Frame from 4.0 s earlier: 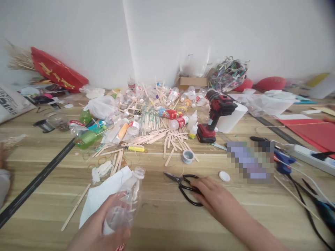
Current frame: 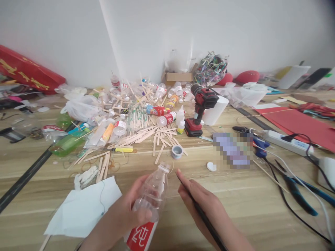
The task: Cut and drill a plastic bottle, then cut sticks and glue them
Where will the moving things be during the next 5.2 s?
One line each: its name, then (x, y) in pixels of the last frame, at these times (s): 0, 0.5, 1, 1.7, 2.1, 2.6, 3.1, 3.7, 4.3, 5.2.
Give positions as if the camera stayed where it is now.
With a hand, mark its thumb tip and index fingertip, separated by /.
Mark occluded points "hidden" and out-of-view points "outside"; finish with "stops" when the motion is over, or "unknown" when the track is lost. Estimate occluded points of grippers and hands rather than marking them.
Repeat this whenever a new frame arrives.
clear plastic bottle with red and white label: (148, 211) (147, 217) (147, 224) (154, 228) (152, 222) (150, 226) (151, 231) (150, 233) (152, 235) (150, 231)
black scissors: (199, 211) (195, 217) (192, 225) (203, 231) (183, 232) (181, 233) (182, 236) (183, 240) (187, 240) (179, 228)
thin white plastic bottle-neck ring: (164, 169) (165, 177) (160, 189) (166, 201) (161, 195) (160, 192) (161, 196) (159, 201) (160, 203) (160, 189)
left hand: (153, 210)/(154, 176) (149, 224)/(150, 180) (158, 209)/(158, 187) (165, 221)/(167, 203) (161, 211)/(162, 201) (159, 197)/(158, 187) (164, 195)/(162, 212) (161, 198)/(158, 218) (163, 199)/(163, 218) (163, 188)/(165, 198)
right hand: (183, 190)/(173, 170) (180, 193)/(169, 185) (182, 203)/(164, 194) (189, 213)/(175, 215) (189, 219)/(168, 198) (181, 214)/(167, 196) (179, 221)/(165, 201) (180, 224)/(162, 211) (183, 227)/(168, 219) (174, 207)/(164, 194)

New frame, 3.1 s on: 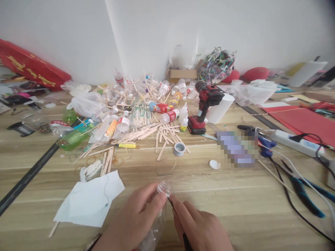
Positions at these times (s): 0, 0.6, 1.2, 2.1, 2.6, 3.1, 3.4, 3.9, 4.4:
clear plastic bottle with red and white label: (153, 223) (152, 225) (154, 226) (152, 222) (147, 229) (148, 233) (145, 235) stops
black scissors: (183, 230) (184, 233) (188, 234) (181, 222) (180, 225) (179, 232) stops
thin white plastic bottle-neck ring: (163, 191) (162, 195) (162, 197) (162, 184) (161, 190) (158, 193) (155, 195) stops
left hand: (166, 189)/(164, 206) (163, 192)/(160, 211) (165, 194)/(165, 211) (165, 183)/(167, 193) (161, 188)/(167, 189) (163, 195)/(163, 191) (159, 194)/(161, 199) (158, 194)/(162, 200) (158, 197)/(159, 203)
right hand: (180, 215)/(167, 196) (182, 218)/(163, 205) (184, 222)/(169, 213) (176, 202)/(167, 189) (174, 205)/(170, 177) (176, 213)/(174, 186) (174, 217)/(170, 185) (175, 212)/(165, 183) (170, 216)/(168, 183)

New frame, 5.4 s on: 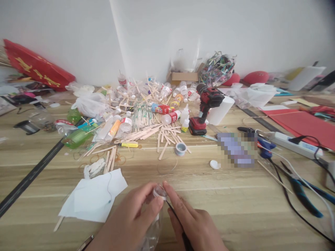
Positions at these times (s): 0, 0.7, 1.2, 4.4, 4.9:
left hand: (162, 194)/(166, 194) (162, 193)/(163, 200) (162, 193)/(165, 199) (161, 193)/(166, 203) unknown
right hand: (176, 211)/(170, 185) (171, 211)/(169, 185) (177, 214)/(168, 186) (169, 215)/(166, 188) (174, 216)/(164, 186)

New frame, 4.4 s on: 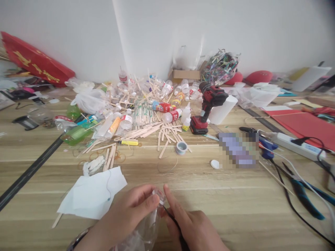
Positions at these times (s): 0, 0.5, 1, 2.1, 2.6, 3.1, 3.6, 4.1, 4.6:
black scissors: (179, 231) (180, 231) (180, 231) (184, 241) (179, 232) (183, 241) (185, 242) (182, 236) (182, 234)
thin white plastic bottle-neck ring: (159, 199) (158, 199) (158, 199) (160, 208) (159, 203) stops
right hand: (170, 215)/(166, 187) (175, 216)/(165, 186) (173, 217)/(169, 185) (180, 219)/(160, 194) (174, 216)/(161, 192) (176, 217)/(162, 192) (179, 223)/(160, 196) (173, 221)/(159, 199) (175, 218)/(162, 196)

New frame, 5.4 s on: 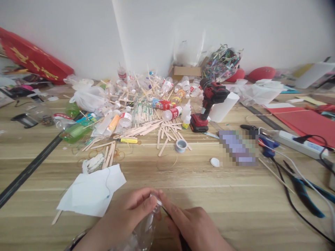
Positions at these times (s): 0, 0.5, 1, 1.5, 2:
clear plastic bottle with red and white label: (141, 233) (140, 236) (140, 237) (130, 219) (173, 199)
black scissors: (181, 237) (183, 242) (194, 240) (209, 185) (216, 185)
thin white plastic bottle-neck ring: (157, 202) (156, 205) (158, 209) (148, 170) (145, 163)
left hand: (159, 197)/(167, 197) (158, 201)/(165, 203) (160, 200)/(162, 212) (147, 166)/(150, 177) (147, 160)/(148, 159)
right hand: (171, 215)/(157, 193) (177, 224)/(157, 196) (183, 209)/(166, 192) (216, 178)/(197, 158) (181, 220)/(172, 173)

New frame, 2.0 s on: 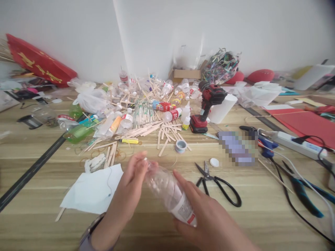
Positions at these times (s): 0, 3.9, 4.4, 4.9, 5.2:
clear plastic bottle with red and white label: (172, 195) (144, 145) stops
thin white plastic bottle-neck ring: (146, 161) (154, 181) stops
right hand: (180, 216)/(171, 172) (148, 160)/(156, 140) (170, 154)/(169, 145) (183, 149)/(179, 140) (186, 150)/(186, 137)

